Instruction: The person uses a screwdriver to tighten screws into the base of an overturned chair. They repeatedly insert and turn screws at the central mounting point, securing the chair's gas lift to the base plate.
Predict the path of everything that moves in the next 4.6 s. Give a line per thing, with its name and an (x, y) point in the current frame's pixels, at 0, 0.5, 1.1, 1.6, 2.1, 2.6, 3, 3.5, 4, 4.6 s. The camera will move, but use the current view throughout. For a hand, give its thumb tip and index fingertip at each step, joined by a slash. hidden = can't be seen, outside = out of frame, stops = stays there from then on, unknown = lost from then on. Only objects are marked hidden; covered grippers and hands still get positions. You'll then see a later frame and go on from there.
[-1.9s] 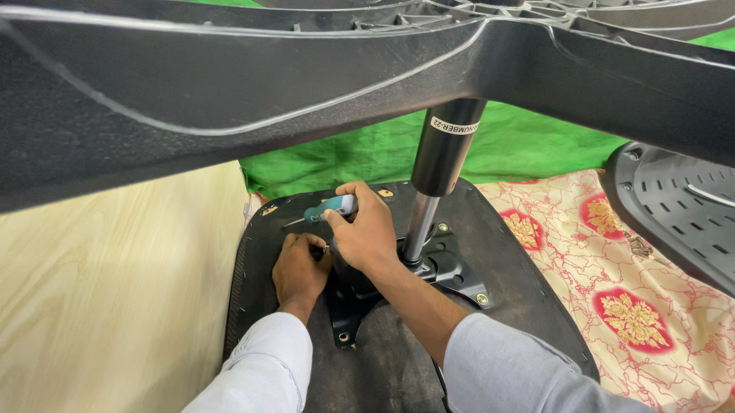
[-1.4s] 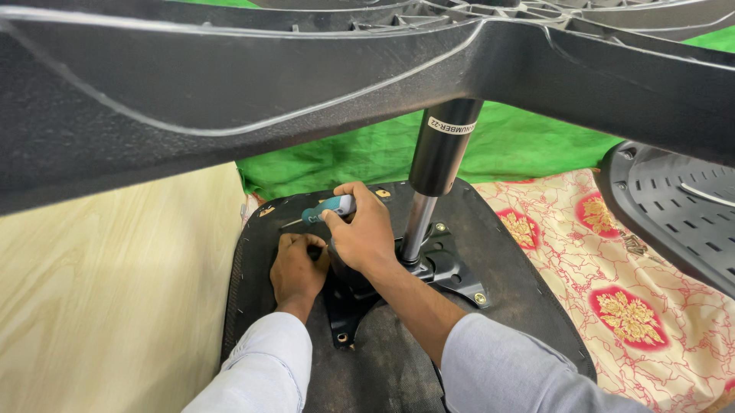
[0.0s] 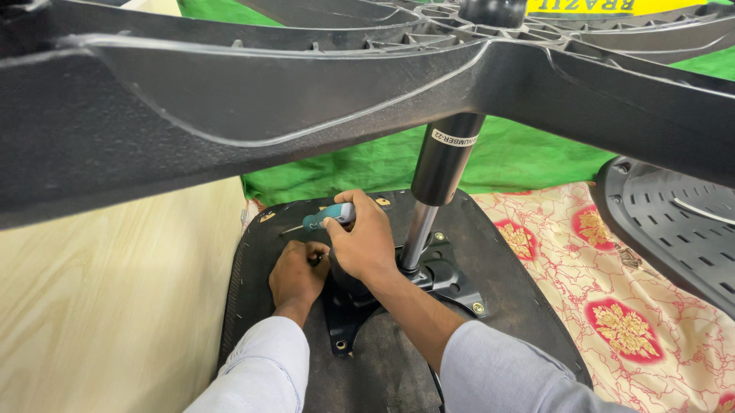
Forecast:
left hand: (328, 261)/(325, 254) (327, 259)/(322, 256) (326, 259)/(322, 250) (328, 259)/(320, 245) (330, 263)/(319, 245) (328, 260)/(321, 250) (324, 262)/(316, 238) (323, 271)/(321, 239) (323, 271)/(322, 234) (325, 272)/(320, 230)

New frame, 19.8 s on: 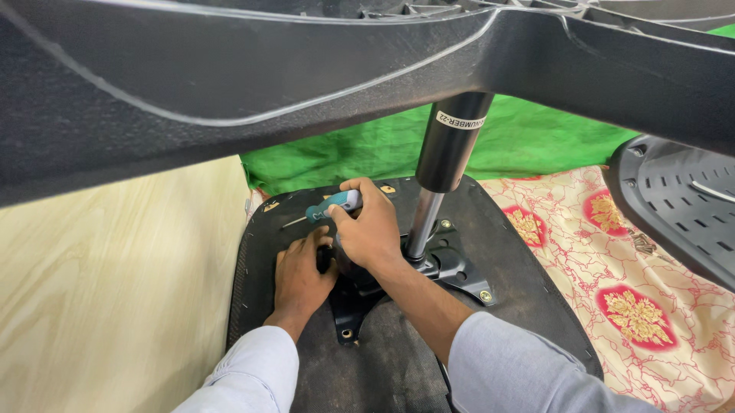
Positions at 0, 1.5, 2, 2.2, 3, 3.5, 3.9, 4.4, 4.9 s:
left hand: (334, 265)/(326, 229) (332, 263)/(326, 230) (330, 265)/(324, 231) (332, 265)/(323, 231) (336, 266)/(321, 228) (338, 267)/(328, 233) (336, 266)/(328, 237) (332, 251)/(324, 238) (328, 246)/(325, 242)

